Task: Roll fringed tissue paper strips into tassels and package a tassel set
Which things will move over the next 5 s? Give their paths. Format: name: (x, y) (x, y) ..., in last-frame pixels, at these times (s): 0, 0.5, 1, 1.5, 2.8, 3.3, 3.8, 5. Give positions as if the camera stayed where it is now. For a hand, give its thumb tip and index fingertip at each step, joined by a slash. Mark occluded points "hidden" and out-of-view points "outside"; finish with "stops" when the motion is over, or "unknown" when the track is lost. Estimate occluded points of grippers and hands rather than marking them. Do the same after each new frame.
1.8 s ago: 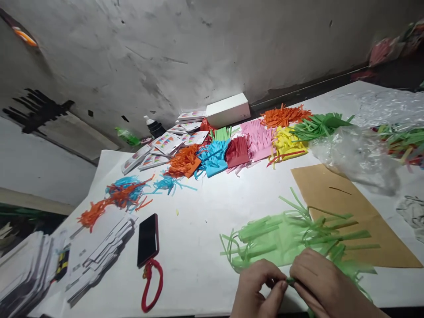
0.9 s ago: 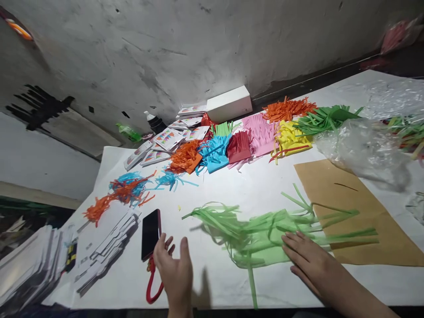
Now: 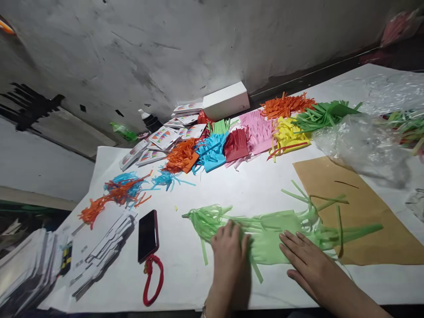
light green fringed tissue sheet: (272, 237) (280, 245) (294, 253) (282, 257) (283, 241) (284, 240) (285, 246) (285, 251)
left hand: (241, 235)/(241, 226) (279, 265)/(285, 262) (274, 267)/(284, 265) (250, 267)/(240, 260) (263, 236)/(266, 244) (271, 240)/(271, 234) (268, 250)/(272, 257) (277, 259)/(281, 266)
right hand: (289, 260)/(277, 246) (289, 271)/(279, 254) (321, 238)/(313, 223) (312, 275)/(294, 254) (296, 229)/(293, 223) (299, 253)/(288, 250) (306, 244)/(302, 251) (305, 262)/(292, 258)

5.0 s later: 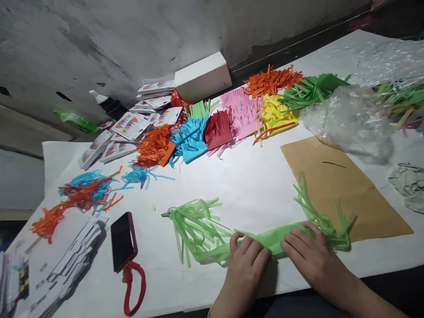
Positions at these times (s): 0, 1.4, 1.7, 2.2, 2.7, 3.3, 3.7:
light green fringed tissue sheet: (274, 241) (275, 243) (277, 243) (280, 241) (275, 244) (283, 247) (285, 245)
left hand: (266, 251)/(270, 256) (267, 244)/(268, 245) (266, 246)/(268, 253) (259, 242)/(262, 248) (264, 246)/(272, 250) (266, 246)/(271, 253) (264, 245)/(273, 248)
right hand: (294, 251)/(281, 246) (288, 246)/(282, 251) (297, 243)/(290, 251) (296, 229)/(297, 235) (282, 246)/(277, 250) (309, 243)/(300, 247) (303, 239)/(294, 242)

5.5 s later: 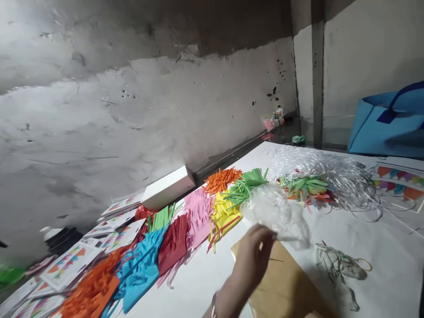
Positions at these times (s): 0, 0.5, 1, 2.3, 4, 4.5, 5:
stack of yellow fringed tissue: (225, 215) (225, 215) (225, 215) (225, 215) (225, 215) (221, 213) outside
left hand: (274, 238)/(279, 240) (275, 219)/(273, 218) outside outside unknown

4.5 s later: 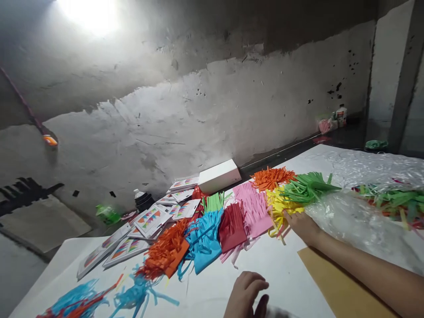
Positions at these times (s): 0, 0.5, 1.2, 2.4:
stack of yellow fringed tissue: (284, 207) (299, 293) outside outside
left hand: (261, 296)/(269, 288) (257, 283)/(243, 246) outside outside
right hand: (285, 222)/(285, 215) (270, 230)/(255, 217) outside outside

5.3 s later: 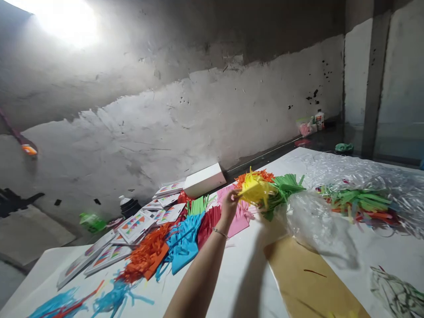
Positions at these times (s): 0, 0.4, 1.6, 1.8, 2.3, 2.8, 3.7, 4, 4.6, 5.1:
stack of yellow fringed tissue: (256, 189) (266, 206) stops
left hand: (242, 191)/(241, 189) (290, 282)/(300, 258) outside outside outside outside outside outside outside outside

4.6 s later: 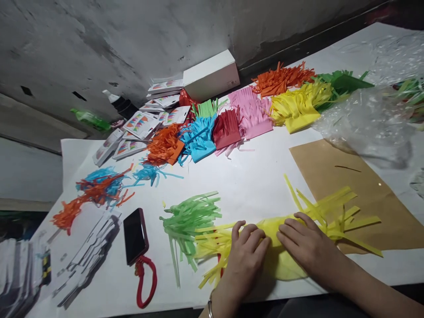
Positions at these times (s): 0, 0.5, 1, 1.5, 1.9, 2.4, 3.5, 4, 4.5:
yellow fringed tissue sheet: (272, 230) (274, 229) (274, 230) (280, 237) (278, 237) (272, 235) (277, 231) (316, 231) (405, 232)
left hand: (262, 240)/(271, 243) (253, 230)/(255, 236) (264, 235)/(263, 228) (264, 245)/(268, 247) (257, 238)/(259, 241) (263, 239)/(271, 244) (268, 230)/(270, 241) (278, 246)/(279, 222) (370, 259)/(386, 237)
right hand: (289, 238)/(280, 239) (292, 220)/(294, 229) (283, 234)/(283, 243) (310, 237)/(297, 239) (296, 222)/(292, 226) (280, 238)/(278, 244) (289, 235)/(282, 239) unknown

